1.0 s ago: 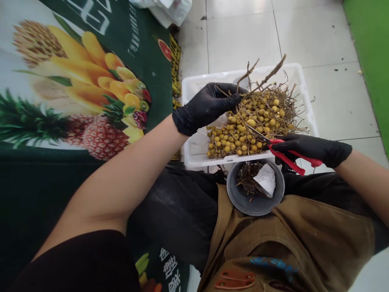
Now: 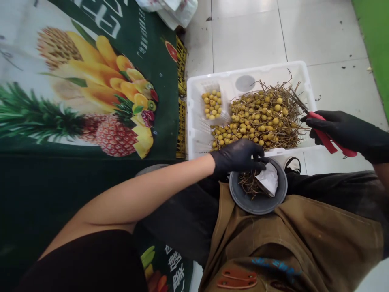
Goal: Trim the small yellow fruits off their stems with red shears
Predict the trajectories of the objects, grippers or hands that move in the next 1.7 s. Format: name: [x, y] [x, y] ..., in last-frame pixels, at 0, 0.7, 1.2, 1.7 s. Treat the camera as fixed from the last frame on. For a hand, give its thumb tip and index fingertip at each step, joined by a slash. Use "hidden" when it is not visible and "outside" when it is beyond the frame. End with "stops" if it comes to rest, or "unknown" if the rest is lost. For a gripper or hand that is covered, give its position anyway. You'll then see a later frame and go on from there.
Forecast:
red-handled shears: [316, 121] [318, 102] [304, 115] [288, 130]
short thick longan stem: hidden hidden [258, 83] [265, 89]
left hand: [259, 159]/[257, 155] [254, 121]/[258, 119] [256, 92]/[248, 105] [258, 103]/[257, 106]
right hand: [298, 117]/[309, 131] [303, 110]/[308, 113] unknown

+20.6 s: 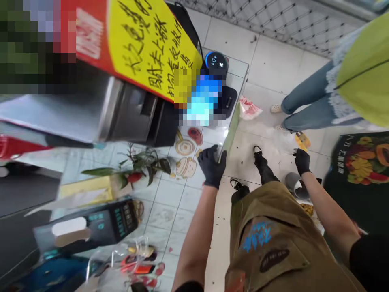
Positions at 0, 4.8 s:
left hand: [226, 153]/[220, 148] [131, 289]/[133, 266]

